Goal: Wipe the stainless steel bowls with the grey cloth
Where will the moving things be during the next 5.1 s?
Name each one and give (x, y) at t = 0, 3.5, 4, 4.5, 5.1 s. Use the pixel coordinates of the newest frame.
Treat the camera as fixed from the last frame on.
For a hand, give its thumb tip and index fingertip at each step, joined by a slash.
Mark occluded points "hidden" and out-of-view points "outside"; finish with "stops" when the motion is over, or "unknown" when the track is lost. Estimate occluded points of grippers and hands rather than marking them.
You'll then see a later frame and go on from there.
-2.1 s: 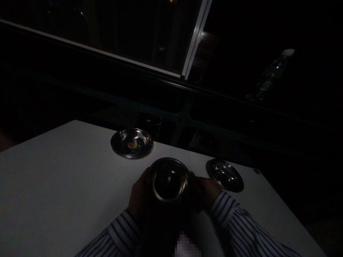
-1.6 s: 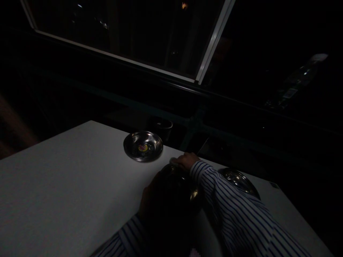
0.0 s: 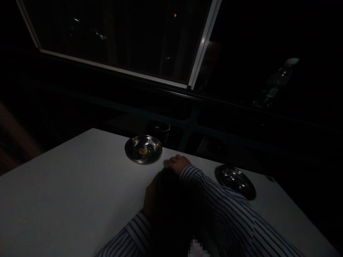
stainless steel bowl: (170, 187) (179, 191) (184, 186) stops
grey cloth: (168, 163) (201, 203) (217, 199) (221, 183) (222, 178)
left hand: (172, 186)/(168, 173) (152, 173)/(159, 175) (161, 178)/(160, 174) (227, 177)/(223, 171) (222, 167)/(220, 163)
right hand: (169, 169)/(164, 166) (201, 202)/(192, 191) (228, 200)/(220, 184) (223, 191)/(218, 173) (234, 173)/(225, 168)

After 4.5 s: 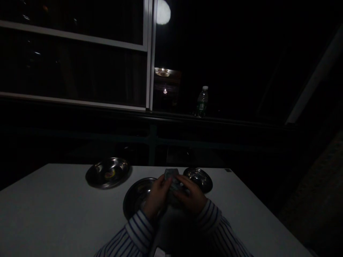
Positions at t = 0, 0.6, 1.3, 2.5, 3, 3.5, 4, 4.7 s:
grey cloth: (173, 184) (175, 180) (176, 179) (187, 179) (194, 177) (183, 171) (176, 175) (176, 175)
left hand: (174, 178)/(175, 174) (172, 170)/(174, 168) (168, 169)/(169, 167) (166, 172)/(166, 172) (182, 194)/(183, 175) (182, 178)/(182, 176) (180, 177)/(180, 172) (153, 163)/(151, 161)
right hand: (175, 191)/(172, 177) (182, 173)/(178, 171) (190, 168)/(187, 164) (212, 161)/(210, 161) (205, 160)/(204, 160) (193, 167)/(194, 159) (183, 179)/(181, 181) (205, 165)/(200, 163)

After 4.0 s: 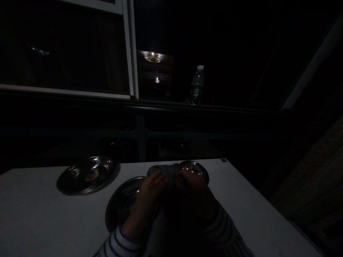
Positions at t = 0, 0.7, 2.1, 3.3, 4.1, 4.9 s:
grey cloth: (167, 176) (167, 175) (186, 185) (174, 180) stops
left hand: (172, 178)/(172, 171) (138, 164)/(136, 160) (176, 195)/(178, 195) (162, 179)/(165, 169) (162, 181)/(162, 170) (166, 178)/(164, 172)
right hand: (175, 179)/(173, 181) (201, 161)/(195, 158) (196, 166)/(193, 158) (182, 170)/(179, 169) (181, 180)/(173, 173) (182, 169)/(181, 159)

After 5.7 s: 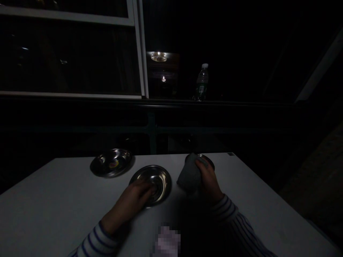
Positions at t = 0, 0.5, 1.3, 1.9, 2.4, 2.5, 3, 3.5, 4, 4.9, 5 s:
stainless steel bowl: (152, 185) (150, 185) (155, 169) (146, 170) (147, 174) (146, 174) (146, 171) (150, 171) (152, 170) (151, 175) (151, 174)
grey cloth: (189, 175) (185, 185) (182, 151) (157, 172) (156, 173) (152, 175) (151, 175) (154, 172) (153, 176) (155, 174) (152, 178)
left hand: (155, 190)/(160, 186) (156, 205)/(159, 200) (147, 154)/(149, 159) (143, 157)/(148, 159) (147, 160)/(152, 162) (147, 160)/(150, 163) (146, 160)/(150, 162) (149, 162)/(155, 163) (151, 163)/(156, 166) (152, 166)/(157, 171) (152, 166)/(156, 171)
right hand: (197, 160)/(194, 158) (187, 168)/(186, 170) (179, 154)/(179, 149) (156, 178)/(154, 164) (159, 178)/(153, 169) (157, 179)/(151, 172) (157, 181)/(150, 174) (158, 178)/(153, 170) (158, 183)/(151, 174) (158, 181)/(153, 171) (156, 185)/(151, 174)

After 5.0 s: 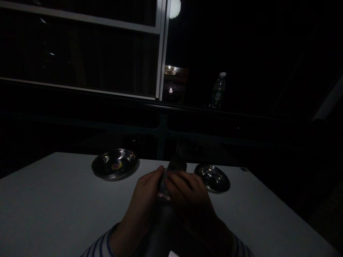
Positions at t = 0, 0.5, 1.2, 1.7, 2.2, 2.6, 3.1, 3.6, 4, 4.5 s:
stainless steel bowl: (170, 178) (173, 176) (171, 177) (173, 181) (173, 181) (175, 181) (175, 182) (175, 182) (174, 186) (171, 182)
grey cloth: (166, 184) (171, 184) (168, 183) (172, 180) (172, 182) (170, 185) (169, 186) (169, 186) (184, 176) (182, 174)
left hand: (168, 169)/(172, 176) (170, 169)/(171, 180) (170, 168)/(174, 171) (171, 169)/(176, 172) (171, 168)/(175, 174) (170, 168)/(172, 185) (168, 168)/(172, 184) (167, 168)/(171, 183) (172, 170)/(172, 183) (170, 167)/(172, 173)
right hand: (171, 193)/(165, 179) (168, 197)/(162, 184) (171, 194)/(165, 181) (178, 189)/(172, 177) (177, 193)/(171, 180) (178, 189)/(172, 177) (175, 193)/(168, 180) (174, 194)/(168, 181) (184, 183)/(178, 171) (185, 181)/(180, 169)

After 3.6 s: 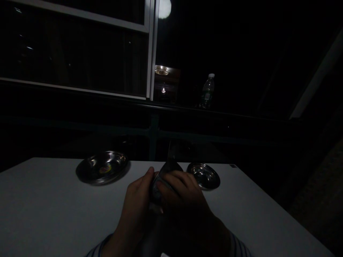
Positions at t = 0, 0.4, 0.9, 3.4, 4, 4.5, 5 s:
stainless steel bowl: (165, 183) (164, 187) (161, 183) (163, 181) (162, 177) (155, 172) (155, 170)
grey cloth: (159, 188) (174, 176) (173, 174) (159, 187) (186, 184) (183, 186) (181, 183)
left hand: (157, 169)/(161, 185) (162, 170)/(162, 184) (160, 168)/(162, 174) (160, 170)/(162, 181) (156, 167)/(160, 168) (151, 162)/(154, 166) (146, 161)/(151, 165)
right hand: (163, 196)/(158, 182) (174, 183)/(168, 172) (175, 181)/(170, 169) (164, 194)/(160, 181) (153, 204)/(146, 198) (153, 203)/(145, 198) (156, 202)/(149, 192)

